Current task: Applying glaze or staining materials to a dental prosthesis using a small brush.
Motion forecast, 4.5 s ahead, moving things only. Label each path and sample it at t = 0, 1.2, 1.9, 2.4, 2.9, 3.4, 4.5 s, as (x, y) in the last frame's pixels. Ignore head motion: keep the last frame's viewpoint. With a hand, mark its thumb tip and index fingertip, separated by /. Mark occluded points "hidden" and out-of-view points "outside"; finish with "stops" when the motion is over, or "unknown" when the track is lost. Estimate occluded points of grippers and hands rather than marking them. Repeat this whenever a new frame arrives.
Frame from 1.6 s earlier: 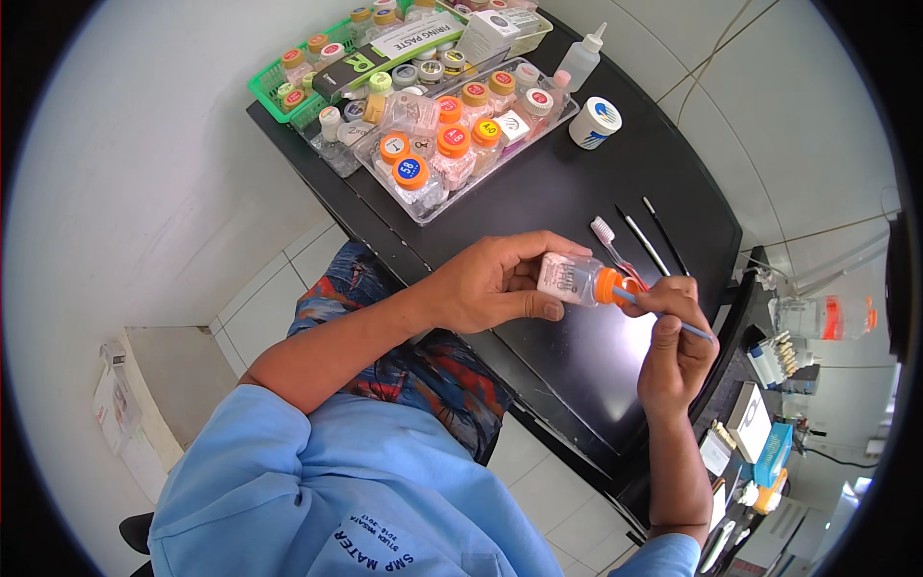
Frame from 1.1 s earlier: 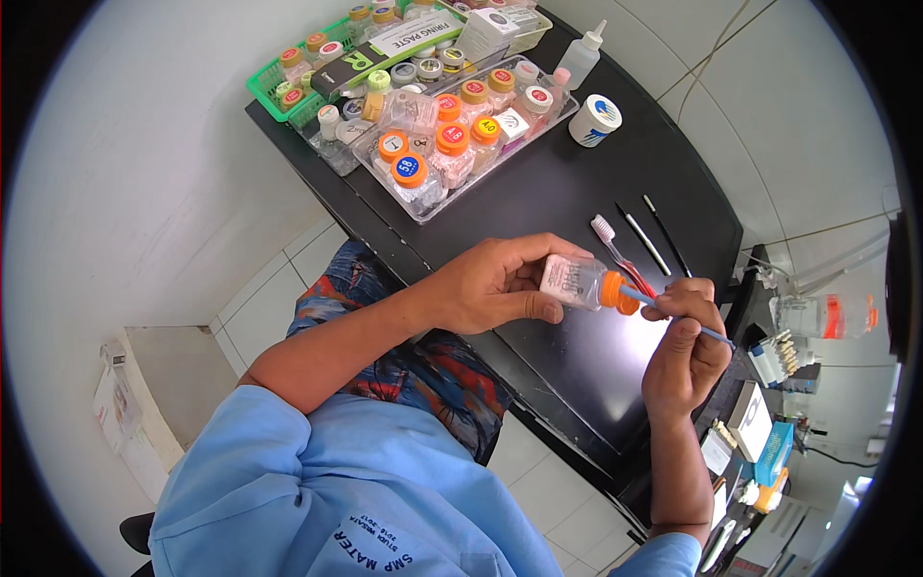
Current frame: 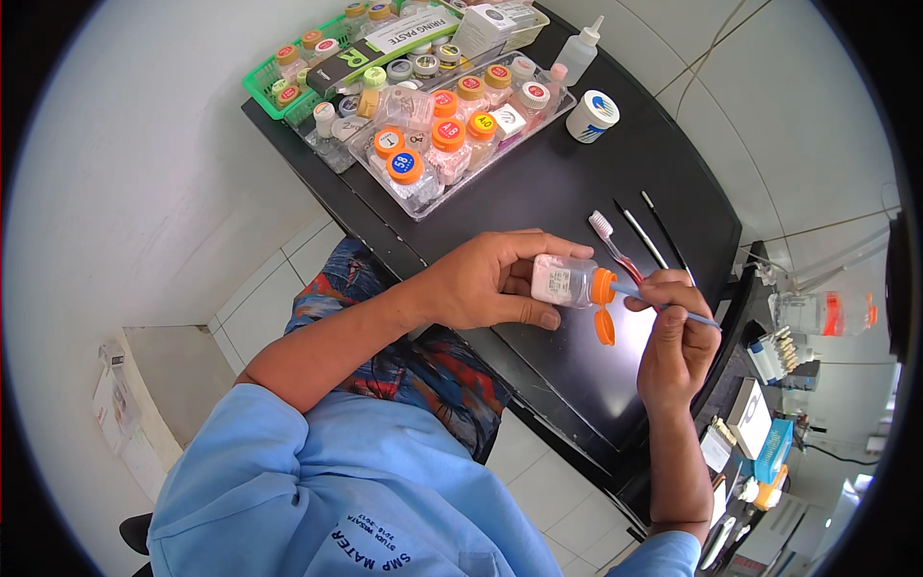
clear powder bottle with orange flip cap: (571, 281) (569, 292) (572, 287) (567, 285) (568, 293) (532, 290) (530, 286)
thin light blue plastic stick: (660, 303) (656, 321) (662, 312) (647, 316) (642, 333) (598, 354) (593, 343)
left hand: (549, 334)/(589, 257) (553, 328)/(591, 263) (553, 313)/(576, 261) (552, 328)/(579, 260) (551, 320)/(585, 264) (531, 309)/(560, 259) (528, 317)/(548, 259)
right hand: (674, 305)/(639, 299) (666, 313)/(637, 309) (675, 315)/(644, 307) (646, 314)/(628, 312) (623, 337)/(625, 324) (573, 349)/(593, 325) (584, 343)/(596, 331)

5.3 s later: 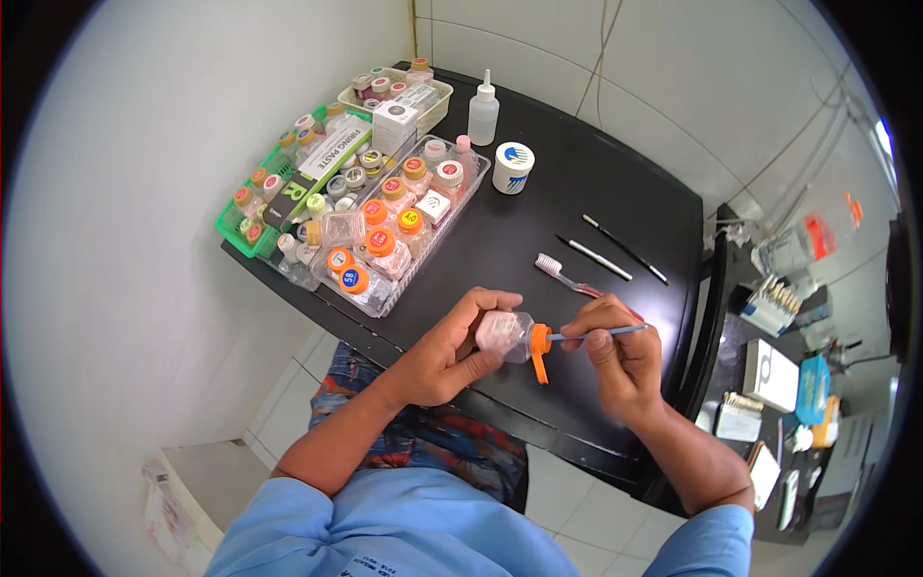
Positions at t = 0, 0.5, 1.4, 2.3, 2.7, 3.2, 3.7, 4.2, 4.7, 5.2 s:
thin light blue plastic stick: (588, 335) (586, 349) (606, 331) (594, 356) (600, 347) (602, 340) (611, 328) (610, 335) (601, 348) (609, 327)
left hand: (499, 363)/(514, 305) (512, 361)/(518, 314) (515, 365)/(517, 315) (514, 366)/(517, 310) (509, 352)/(518, 304) (510, 359)/(512, 303) (510, 367)/(515, 306) (510, 360)/(524, 299) (493, 320)/(519, 306) (508, 352)/(522, 295)
right hand: (578, 336)/(563, 339) (581, 346)/(573, 346) (601, 334)/(583, 335) (583, 353)/(577, 348) (594, 347)/(587, 340) (598, 344)/(582, 336) (616, 327)/(588, 324) (614, 331)/(589, 335) (601, 346)/(583, 347) (622, 321)/(593, 325)

